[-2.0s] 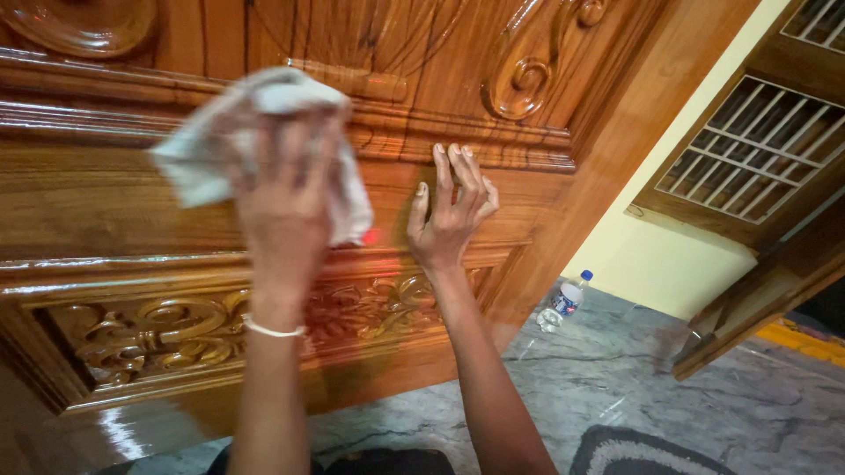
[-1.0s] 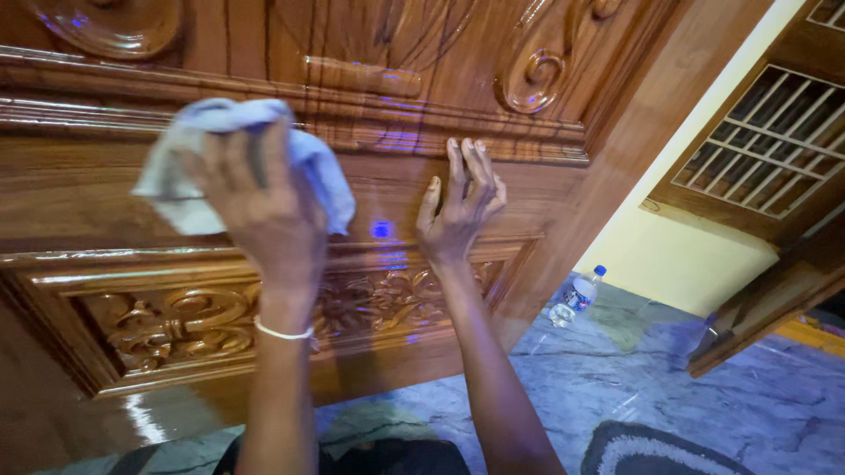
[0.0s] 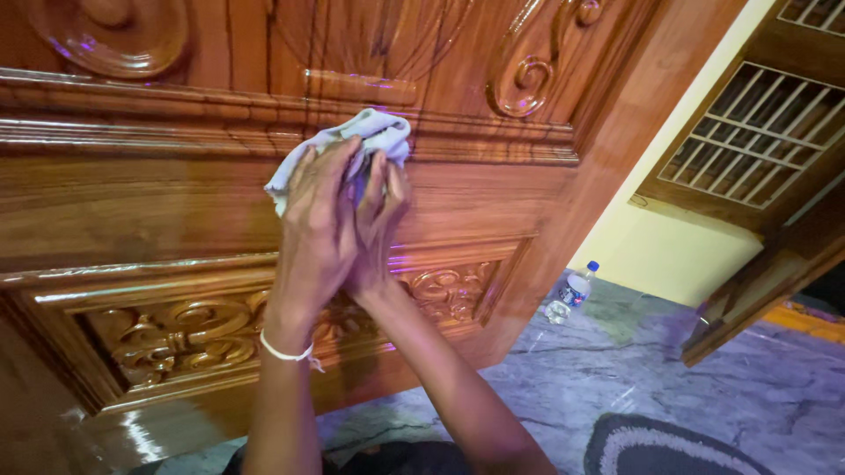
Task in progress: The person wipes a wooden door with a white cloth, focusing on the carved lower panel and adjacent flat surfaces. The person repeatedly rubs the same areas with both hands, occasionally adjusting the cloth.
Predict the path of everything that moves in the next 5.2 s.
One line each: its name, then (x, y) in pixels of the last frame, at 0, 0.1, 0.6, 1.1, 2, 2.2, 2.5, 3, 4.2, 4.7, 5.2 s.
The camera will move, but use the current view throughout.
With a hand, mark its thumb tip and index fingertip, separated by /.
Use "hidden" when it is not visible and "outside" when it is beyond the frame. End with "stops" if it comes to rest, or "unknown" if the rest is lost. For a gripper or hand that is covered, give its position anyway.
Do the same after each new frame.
white cloth: (343, 152) (356, 153) (439, 172) (547, 160) (366, 167) (467, 166) (557, 167) (415, 176) (203, 155) (31, 193) (206, 124)
left hand: (353, 184)/(353, 141) (346, 185)/(348, 142) (311, 180)/(317, 140) (240, 178)/(250, 138) (175, 181)/(183, 148) (149, 190)/(154, 148) (112, 187)/(118, 154) (279, 191)/(289, 165) (263, 158)/(267, 149) (7, 171)/outside (288, 153)/(252, 106)
right hand: (333, 190)/(384, 158) (341, 177)/(367, 142) (454, 193)/(475, 148) (545, 167)/(590, 151) (360, 182)/(349, 136) (464, 185)/(497, 143) (552, 179)/(573, 153) (437, 172)/(448, 147) (446, 185)/(452, 149) (450, 180)/(481, 146) (456, 177)/(477, 144)

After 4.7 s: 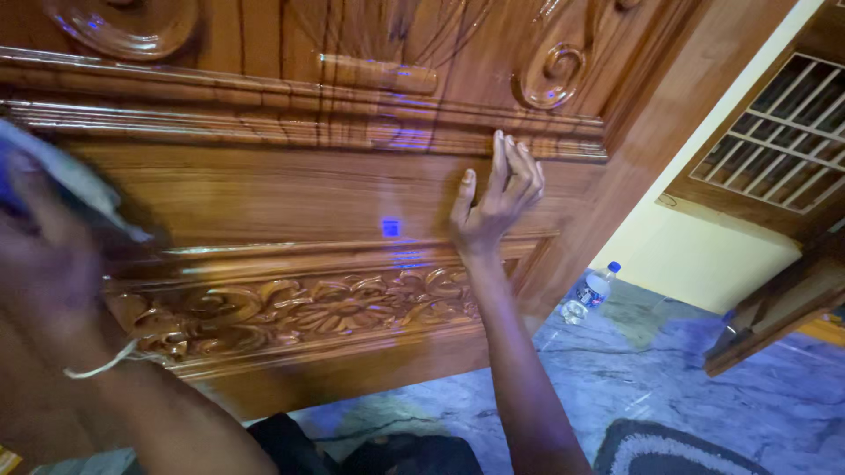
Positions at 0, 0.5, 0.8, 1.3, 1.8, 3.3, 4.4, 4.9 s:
white cloth: (59, 178) (227, 112) (413, 140) (265, 243) (73, 302) (396, 256) (356, 270) (481, 248)
left hand: (38, 157)/(18, 150) (307, 143)/(272, 94) (442, 192)/(457, 155) (292, 241)/(290, 238) (120, 306)/(79, 284) (277, 276)/(292, 262) (485, 386)/(507, 366) (424, 381)/(422, 333)
right hand: (468, 173)/(502, 139) (475, 170)/(498, 136) (475, 171)/(497, 136) (477, 172)/(493, 137) (475, 173)/(490, 138) (409, 260)/(411, 243) (336, 285)/(352, 247) (458, 241)/(508, 226)

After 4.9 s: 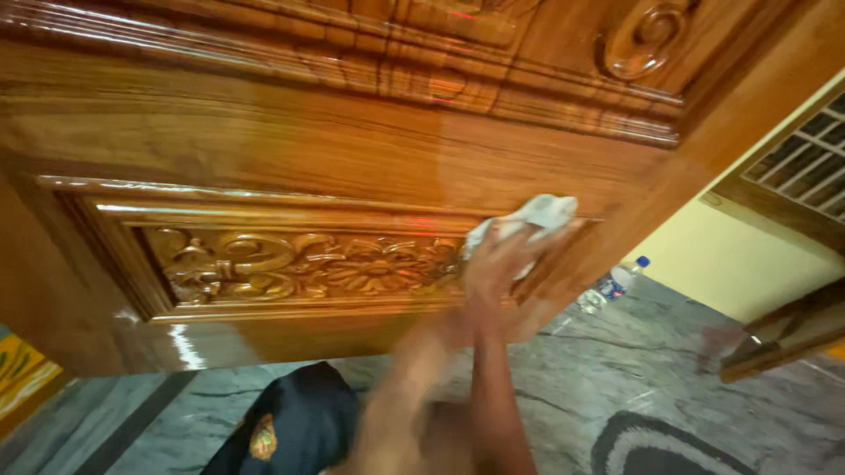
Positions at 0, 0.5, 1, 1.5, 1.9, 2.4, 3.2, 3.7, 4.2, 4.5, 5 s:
white cloth: (523, 227) (471, 226) (401, 217) (310, 204) (78, 208) (325, 214) (109, 216) (156, 320) (59, 221) (75, 231) (166, 228)
left hand: (462, 374)/(468, 324) (432, 268)/(448, 250) (438, 264)/(448, 231) (365, 221)/(367, 198) (158, 212)/(144, 190) (377, 240)/(386, 204) (175, 214)/(134, 173) (124, 319)/(117, 308) (101, 217)/(47, 195) (137, 224)/(93, 206) (227, 243)/(215, 208)
right hand: (500, 216)/(556, 208) (467, 225)/(484, 218) (459, 238)/(452, 201) (489, 225)/(497, 205) (525, 215)/(530, 207) (529, 213)/(534, 221) (525, 213)/(531, 221) (522, 211)/(528, 219) (524, 212)/(536, 215) stops

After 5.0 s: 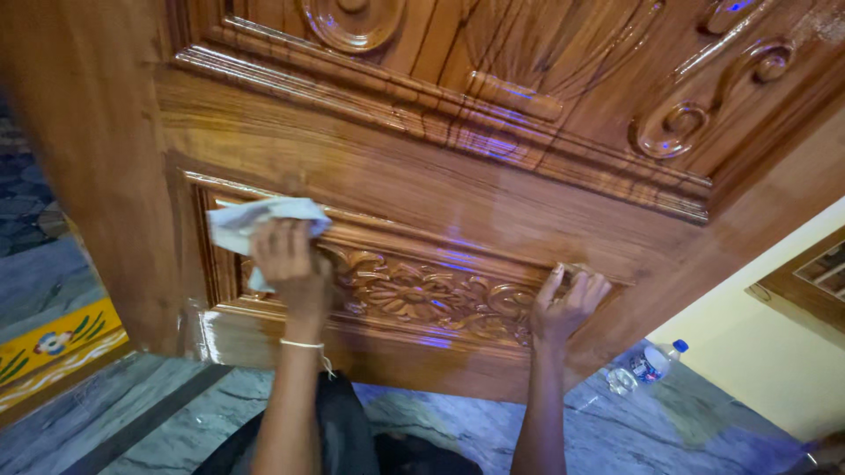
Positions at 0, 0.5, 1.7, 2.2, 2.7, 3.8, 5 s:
white cloth: (264, 227) (200, 241) (178, 219) (330, 237) (395, 238) (482, 253) (537, 348)
left hand: (304, 248)/(303, 217) (226, 264)/(208, 236) (227, 217)/(186, 193) (392, 264)/(373, 209) (413, 257)/(416, 223) (388, 241)/(401, 227) (380, 233)/(393, 223)
right hand: (560, 267)/(569, 273) (559, 268)/(565, 272) (556, 268)/(564, 266) (560, 273)/(566, 266) (415, 300)/(432, 282) (442, 253)/(466, 233) (534, 347)/(561, 353)

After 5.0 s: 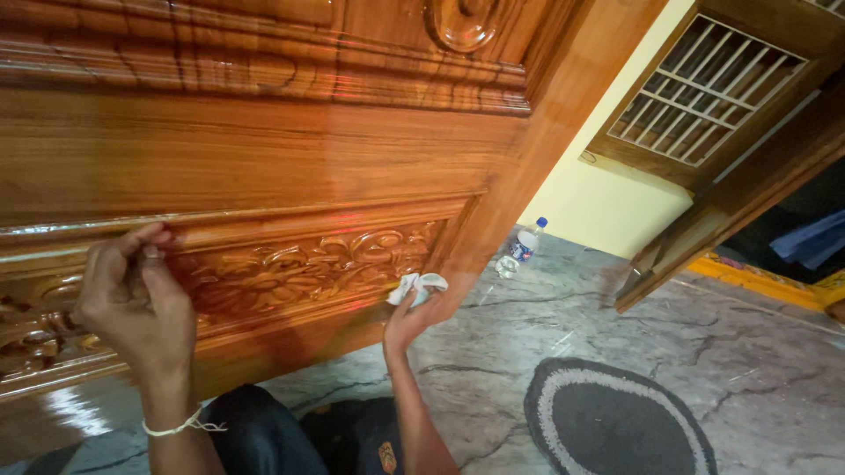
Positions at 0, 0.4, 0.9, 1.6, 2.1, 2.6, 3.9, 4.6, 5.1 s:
white cloth: (417, 288) (353, 316) (415, 257) (272, 282) (421, 242) (295, 273) (321, 249) (434, 228) (404, 295)
left hand: (146, 247)/(157, 229) (140, 250)/(149, 232) (132, 256)/(133, 237) (127, 254)/(128, 235) (126, 259)/(128, 242) (123, 259)/(125, 242) (102, 268)/(102, 246) (85, 266)/(84, 249) (115, 257)/(117, 240)
right hand: (414, 289)/(439, 283) (352, 313)/(377, 306) (415, 267)/(435, 255) (256, 308)/(283, 277) (402, 245)/(437, 230) (258, 292)/(302, 260) (291, 263)/(345, 231) (432, 231)/(458, 217) (385, 297)/(415, 289)

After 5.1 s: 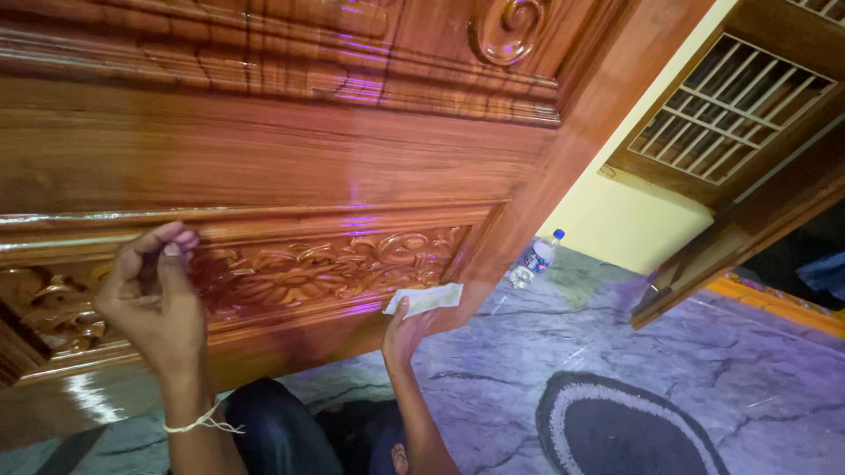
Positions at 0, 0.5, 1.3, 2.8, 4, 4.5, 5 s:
white cloth: (424, 298) (422, 268) (432, 275) (319, 242) (179, 274) (165, 285) (17, 276)
left hand: (172, 241)/(175, 225) (178, 241)/(181, 229) (167, 248)/(173, 237) (347, 267)/(346, 243) (258, 267)/(254, 260) (236, 261)/(236, 258) (50, 256)/outside
right hand: (405, 299)/(435, 292) (380, 274)/(428, 251) (421, 276)/(454, 267) (357, 270)/(362, 236) (432, 225)/(450, 206) (449, 206)/(455, 205) (454, 208)/(459, 211)

